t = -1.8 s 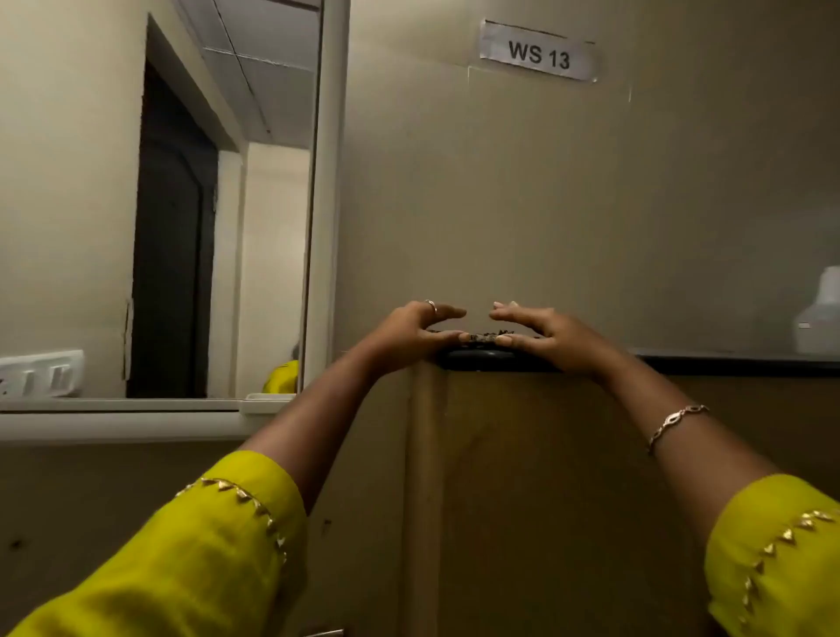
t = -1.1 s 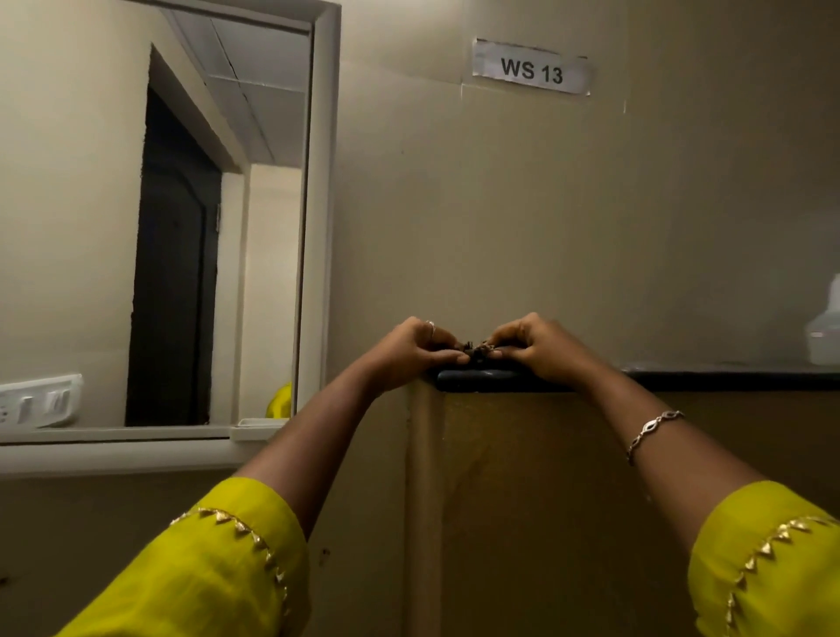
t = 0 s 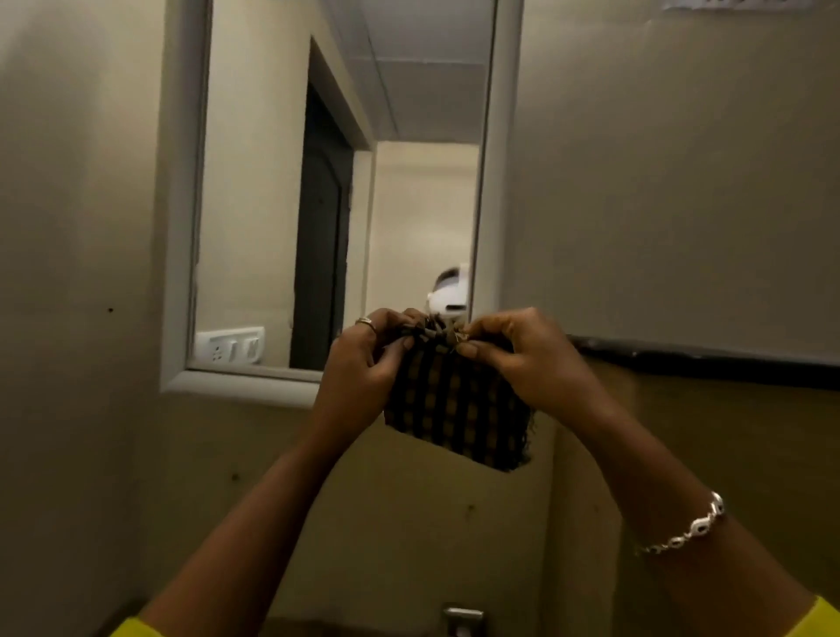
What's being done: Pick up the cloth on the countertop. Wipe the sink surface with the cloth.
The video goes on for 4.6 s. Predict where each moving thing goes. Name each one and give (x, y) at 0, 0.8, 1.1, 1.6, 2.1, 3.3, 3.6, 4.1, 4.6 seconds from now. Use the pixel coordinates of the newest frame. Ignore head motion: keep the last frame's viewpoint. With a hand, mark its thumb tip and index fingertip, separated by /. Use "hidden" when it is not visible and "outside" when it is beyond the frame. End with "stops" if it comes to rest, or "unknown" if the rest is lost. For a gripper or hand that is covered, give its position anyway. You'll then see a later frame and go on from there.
dark checkered cloth: (455, 397) outside outside outside outside outside outside outside outside
left hand: (415, 335)/(429, 330) outside/(243, 631) outside outside outside outside outside outside outside
right hand: (455, 343)/(443, 344) outside outside outside outside outside outside outside outside

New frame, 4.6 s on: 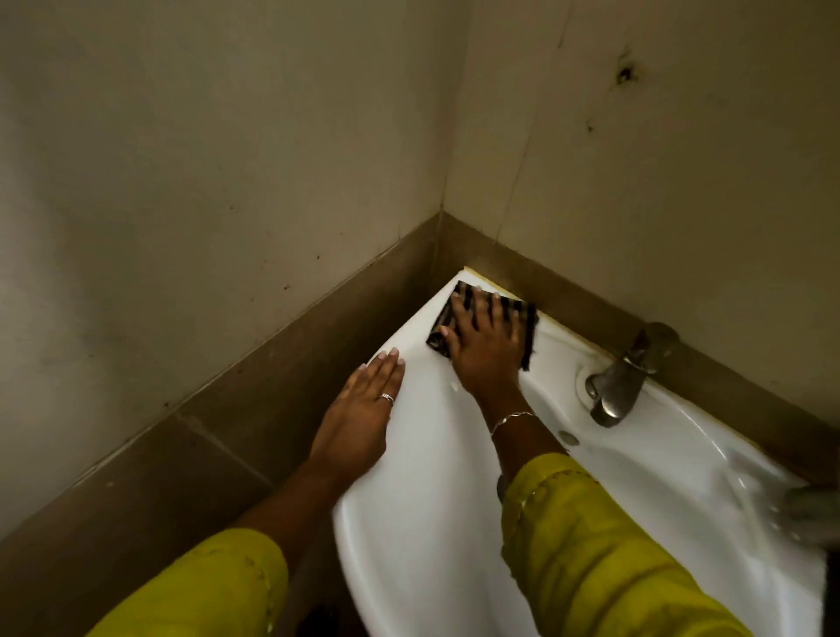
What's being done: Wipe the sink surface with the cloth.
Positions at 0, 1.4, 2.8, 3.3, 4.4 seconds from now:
dark checkered cloth: (484, 324) (508, 328) (407, 345) (386, 392) (404, 596)
left hand: (374, 417)/(394, 365) (375, 425)/(389, 363) (376, 374)/(358, 343) (360, 379)/(368, 360) (415, 478)/(362, 423)
right hand: (445, 326)/(458, 297) (472, 328)/(485, 308) (371, 333)/(393, 307) (351, 376)/(378, 336) (370, 599)/(369, 536)

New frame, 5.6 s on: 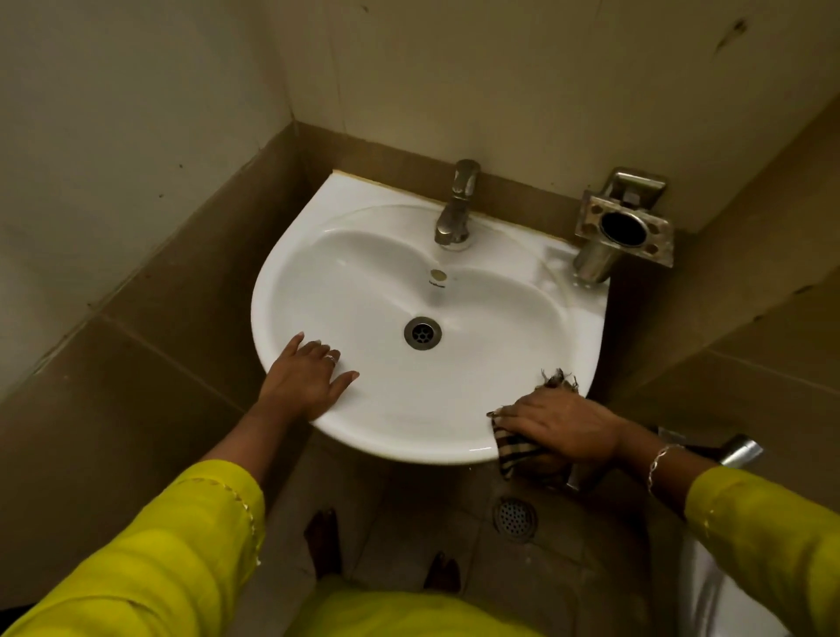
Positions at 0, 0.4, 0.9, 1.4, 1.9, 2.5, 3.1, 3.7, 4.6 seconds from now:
dark checkered cloth: (541, 427) (551, 419) (558, 392) (569, 364) (573, 329) (570, 274) (540, 258) (489, 258) (389, 224)
left hand: (354, 374)/(335, 347) (363, 356)/(330, 339) (359, 358)/(328, 345) (358, 360)/(331, 344) (359, 358)/(333, 353) (355, 353)/(333, 360) (355, 354)/(334, 360) (344, 350)/(333, 351) (311, 334)/(286, 289)
right hand: (518, 452)/(494, 412) (545, 390)/(564, 367) (530, 391)/(584, 376) (543, 381)/(600, 348) (544, 351)/(595, 310) (529, 273)/(568, 285) (500, 245)/(546, 234) (445, 277)/(468, 245) (346, 238)/(358, 202)

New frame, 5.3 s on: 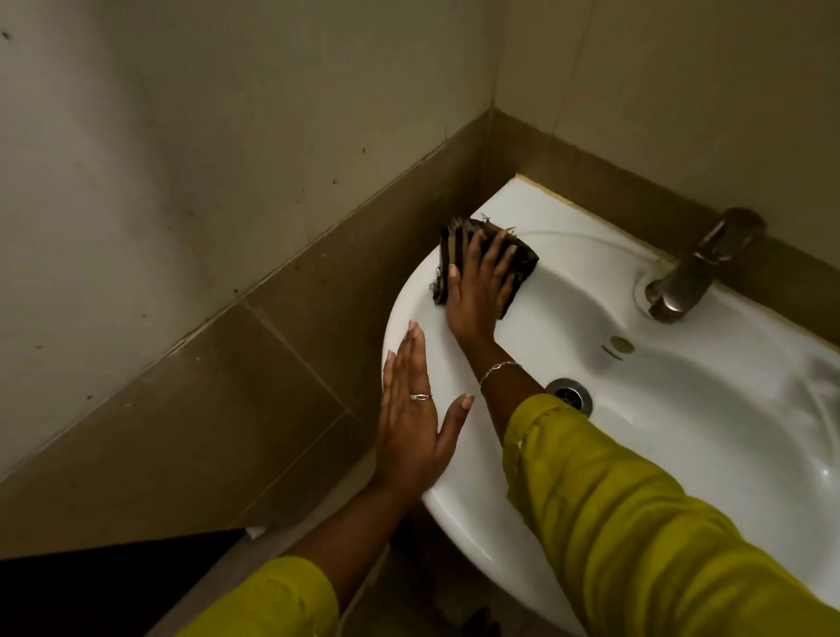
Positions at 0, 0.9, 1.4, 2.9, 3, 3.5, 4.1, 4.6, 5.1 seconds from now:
dark checkered cloth: (483, 264) (424, 316) (415, 369) (682, 584) (716, 586) (740, 459) (615, 348) (536, 307) (531, 310)
left hand: (473, 384)/(422, 326) (456, 377)/(405, 326) (414, 373)/(374, 341) (489, 402)/(435, 361) (483, 398)/(435, 361) (477, 392)/(441, 366) (477, 385)/(442, 358) (477, 383)/(447, 351) (477, 380)/(447, 351)
right hand: (457, 264)/(483, 235) (392, 311)/(422, 272) (382, 385)/(390, 335) (647, 593)/(615, 537) (718, 630)/(634, 538) (709, 505)/(669, 441) (609, 373)/(578, 336) (524, 316)/(502, 280) (481, 335)/(521, 296)

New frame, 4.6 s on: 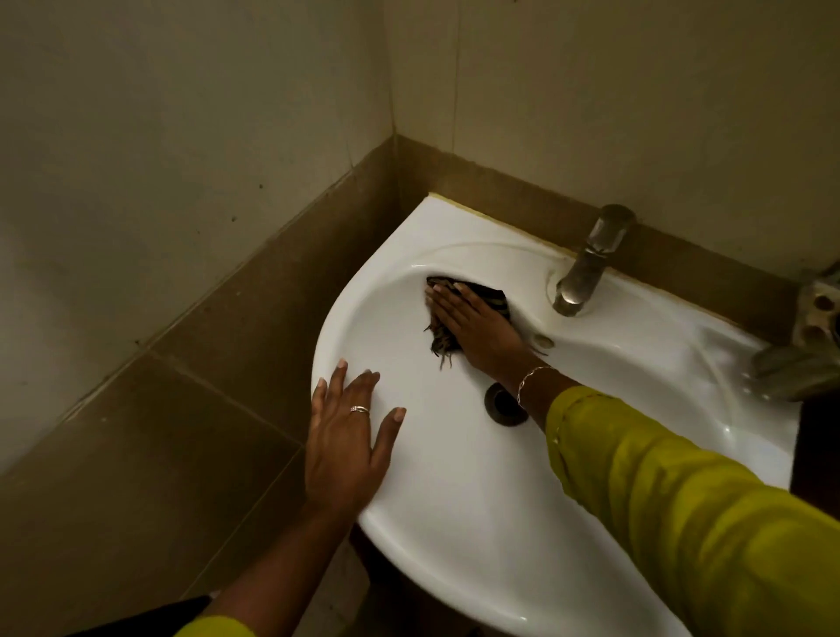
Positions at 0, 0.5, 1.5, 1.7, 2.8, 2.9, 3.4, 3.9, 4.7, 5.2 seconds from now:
dark checkered cloth: (465, 317) (461, 320) (401, 337) (390, 361) (474, 531) (495, 542) (636, 496) (595, 387) (451, 348) (405, 391)
left hand: (402, 400)/(377, 372) (401, 397)/(376, 372) (394, 394)/(372, 356) (393, 394)/(367, 353) (395, 404)/(373, 364) (397, 404)/(373, 366) (373, 419)/(375, 376) (377, 418)/(378, 382) (366, 419)/(381, 376) (384, 403)/(378, 372)
right hand: (456, 327)/(428, 295) (418, 351)/(449, 308) (370, 340)/(384, 300) (346, 369)/(360, 328) (460, 549)/(435, 496) (483, 561)/(454, 507) (620, 523)/(582, 478) (589, 413)/(575, 391) (427, 362)/(431, 329) (370, 410)/(373, 360)

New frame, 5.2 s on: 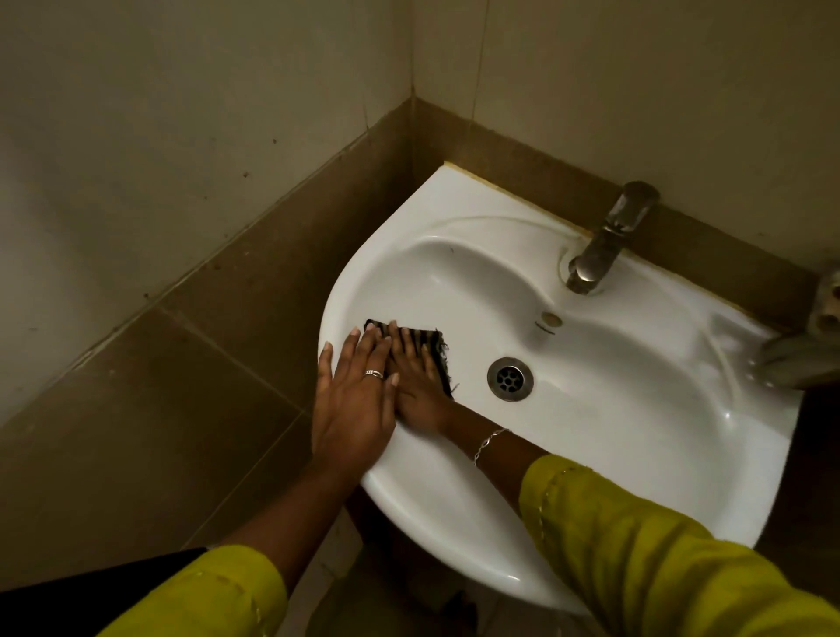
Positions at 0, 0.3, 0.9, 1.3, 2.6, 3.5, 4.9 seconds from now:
dark checkered cloth: (409, 361) (415, 405) (484, 489) (593, 489) (483, 339) (425, 368) (575, 407)
left hand: (390, 370)/(384, 340) (397, 370)/(385, 343) (387, 376)/(379, 348) (392, 389)/(378, 371) (420, 380)/(389, 356) (413, 375)/(390, 345) (408, 389)/(382, 381)
right hand: (375, 377)/(379, 329) (372, 414)/(381, 361) (463, 496)/(441, 453) (555, 506)/(535, 456) (451, 350)/(456, 321) (382, 359)/(397, 321) (546, 412)/(550, 410)

